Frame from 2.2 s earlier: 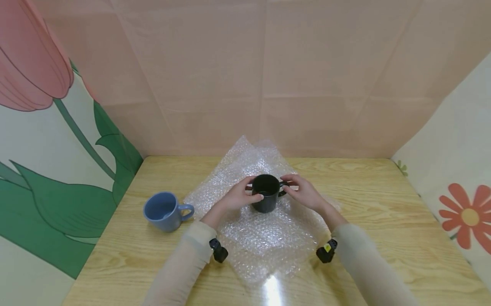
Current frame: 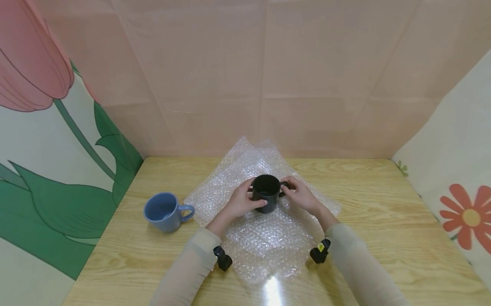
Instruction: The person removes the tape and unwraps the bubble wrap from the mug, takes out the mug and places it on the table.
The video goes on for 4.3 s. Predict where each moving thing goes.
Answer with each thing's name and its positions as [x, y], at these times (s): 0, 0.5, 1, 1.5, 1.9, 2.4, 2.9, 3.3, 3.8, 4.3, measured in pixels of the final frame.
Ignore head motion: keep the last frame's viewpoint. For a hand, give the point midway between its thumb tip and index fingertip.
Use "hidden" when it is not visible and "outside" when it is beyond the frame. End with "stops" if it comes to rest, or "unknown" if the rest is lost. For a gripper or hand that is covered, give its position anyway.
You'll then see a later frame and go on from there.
black mug: [265, 194] [269, 192] [276, 192] [284, 193] [294, 193] [305, 195] [315, 196] [324, 198] [339, 205] [349, 210]
left hand: [273, 190] [276, 188] [283, 189] [291, 189] [301, 190] [313, 192] [321, 194] [331, 196] [344, 202] [356, 208]
right hand: [289, 186] [292, 184] [300, 185] [309, 185] [318, 186] [331, 188] [340, 190] [350, 193] [364, 199] [376, 205]

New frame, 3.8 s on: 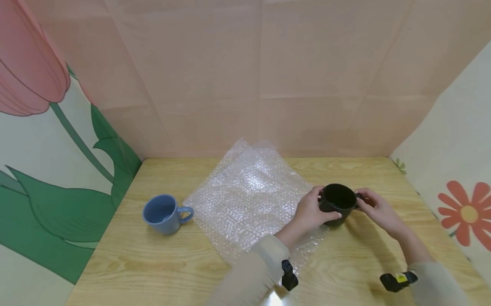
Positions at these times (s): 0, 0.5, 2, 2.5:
black mug: [338, 204] [348, 208] [365, 212] [366, 212]
left hand: [343, 201] [355, 206] [370, 209] [371, 209]
right hand: [363, 198] [375, 203] [390, 207] [391, 206]

